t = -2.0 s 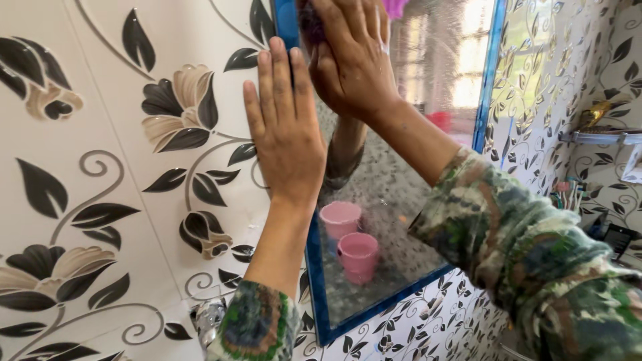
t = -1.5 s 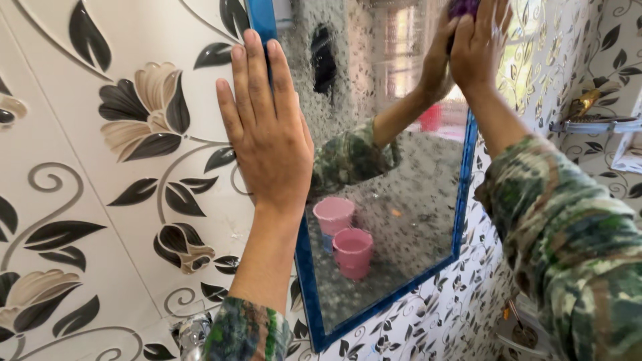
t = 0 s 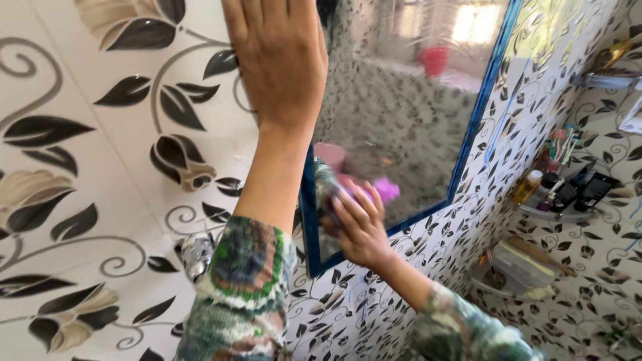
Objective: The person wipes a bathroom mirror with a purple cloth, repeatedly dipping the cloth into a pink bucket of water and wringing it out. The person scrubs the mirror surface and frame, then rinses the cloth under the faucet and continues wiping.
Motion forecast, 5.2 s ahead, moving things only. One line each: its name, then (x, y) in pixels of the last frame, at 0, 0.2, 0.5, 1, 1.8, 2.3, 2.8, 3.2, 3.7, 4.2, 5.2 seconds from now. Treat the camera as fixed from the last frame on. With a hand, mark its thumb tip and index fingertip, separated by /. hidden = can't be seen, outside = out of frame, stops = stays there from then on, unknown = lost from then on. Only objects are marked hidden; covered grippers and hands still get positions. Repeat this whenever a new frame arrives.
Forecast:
purple scrubbing cloth: (361, 197) (426, 165) (381, 121) (456, 63) outside outside outside outside outside outside outside
left hand: (305, 7)/outside (304, 5)/outside (304, 9)/outside (298, 6)/outside (290, 14)/outside (285, 18)/outside (288, 22)/outside (286, 25)/outside (286, 18)/outside (281, 14)/outside (286, 12)/outside
right hand: (341, 230)/(339, 203) (423, 177)/(440, 150) (354, 136)/(365, 104) (444, 69)/(469, 33) outside outside outside outside outside outside outside

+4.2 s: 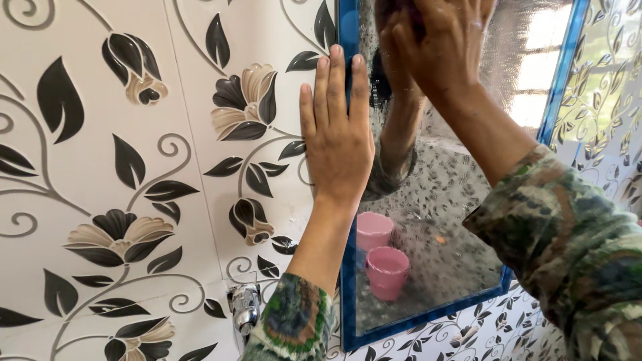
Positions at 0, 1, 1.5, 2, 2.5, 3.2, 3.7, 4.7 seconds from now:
purple scrubbing cloth: (413, 14) (497, 5) (550, 10) (527, 168) (440, 131) (422, 140) (466, 160) (409, 291)
left hand: (354, 105)/(356, 58) (359, 104)/(360, 51) (359, 99)/(364, 47) (358, 93)/(360, 43) (360, 96)/(364, 44) (353, 102)/(358, 55) (350, 207)/(349, 174) (341, 333)/(354, 311)
right hand: (411, 23)/outside (484, 17)/outside (538, 24)/outside (520, 163)/(533, 141) (410, 155)/(420, 121) (396, 160)/(412, 124) (455, 175)/(462, 148) (410, 289)/(412, 270)

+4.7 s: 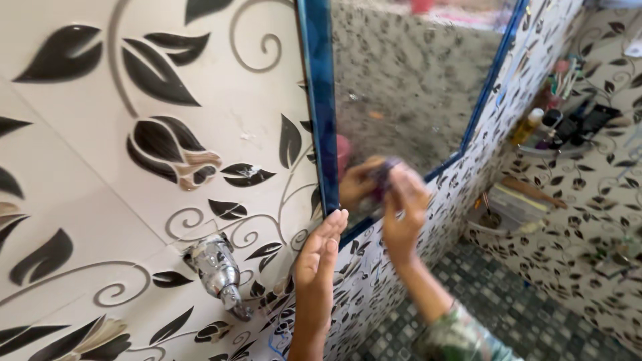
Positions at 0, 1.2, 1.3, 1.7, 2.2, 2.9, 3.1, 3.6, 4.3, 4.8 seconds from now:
purple scrubbing cloth: (392, 183) (362, 176) (362, 188) (390, 183) (397, 183) (365, 228) (429, 186) (384, 214) (439, 153) (429, 156)
right hand: (392, 181)/(394, 162) (358, 192)/(356, 166) (357, 203)/(350, 178) (387, 189)/(389, 164) (388, 194)/(392, 172) (360, 240)/(355, 223) (424, 185)/(428, 173) (388, 216)/(391, 204) (437, 161)/(443, 134) (428, 165)/(432, 139)

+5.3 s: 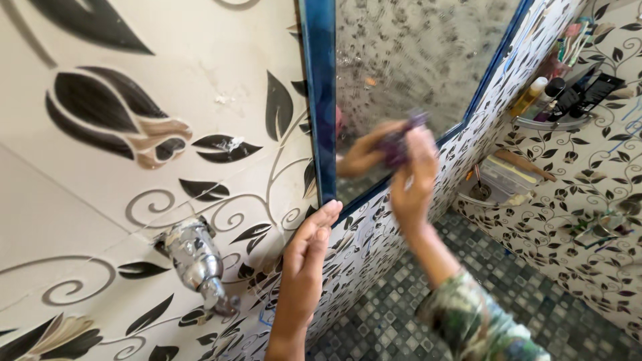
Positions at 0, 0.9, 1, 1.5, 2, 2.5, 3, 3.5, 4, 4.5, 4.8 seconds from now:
purple scrubbing cloth: (405, 146) (454, 11) (406, 92) outside outside outside outside outside outside (501, 39) outside
left hand: (323, 229)/(335, 207) (324, 228)/(337, 207) (322, 228)/(336, 206) (346, 218)/(340, 184) (355, 143)/(352, 99) (360, 129)/(359, 89) (351, 15)/outside (366, 19)/outside (373, 11)/outside outside (360, 5)/outside
right hand: (411, 155)/(414, 126) (456, 54)/(471, 3) (407, 120)/(400, 87) (424, 38)/outside outside outside outside outside outside (502, 43)/(524, 8) outside

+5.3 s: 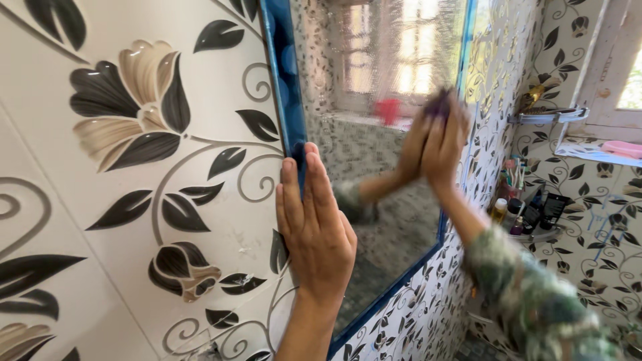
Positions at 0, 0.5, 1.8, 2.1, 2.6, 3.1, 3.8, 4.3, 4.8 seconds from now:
purple scrubbing cloth: (441, 108) (387, 150) outside (411, 87) (432, 188) (369, 206) (343, 236) (323, 186) (315, 226)
left hand: (324, 200)/(309, 156) (322, 202)/(305, 158) (327, 212)/(309, 159) (328, 213)/(309, 159) (325, 210)/(308, 160) (328, 208)/(311, 159) (320, 312)/(304, 284) (309, 324)/(296, 296) (309, 322)/(294, 295)
right hand: (436, 119)/(447, 92) (378, 160)/(374, 133) outside outside (432, 192)/(442, 168) (363, 227)/(368, 197) (338, 263)/(330, 224) (324, 225)/(302, 186) (315, 246)/(302, 203)

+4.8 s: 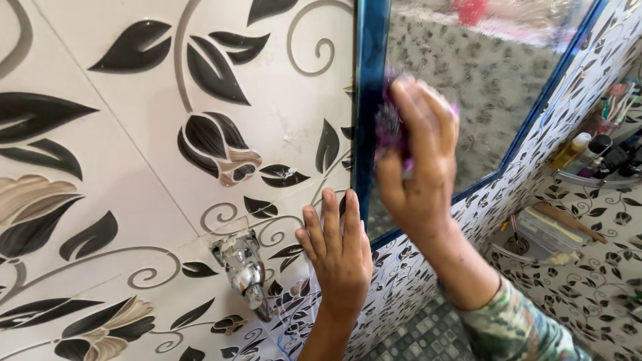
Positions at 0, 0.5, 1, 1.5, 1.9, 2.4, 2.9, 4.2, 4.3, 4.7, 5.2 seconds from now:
purple scrubbing cloth: (407, 122) (403, 112) (398, 133) (401, 92) (400, 80) (410, 85) (385, 242) (492, 191) (492, 191) (400, 246) (474, 199)
left hand: (357, 224)/(349, 195) (355, 224)/(348, 196) (356, 222)/(349, 195) (358, 222)/(349, 195) (359, 221)/(348, 194) (358, 223)/(352, 196) (362, 237)/(351, 214) (367, 244)/(349, 221) stops
right hand: (399, 147)/(402, 87) (396, 138)/(396, 76) (393, 141)/(391, 88) (399, 125)/(393, 72) (402, 115)/(396, 60) (412, 111)/(402, 58) (375, 258)/(377, 233) (488, 190)/(499, 171) (490, 189)/(499, 170) (405, 250)/(417, 222) (473, 202)/(478, 182)

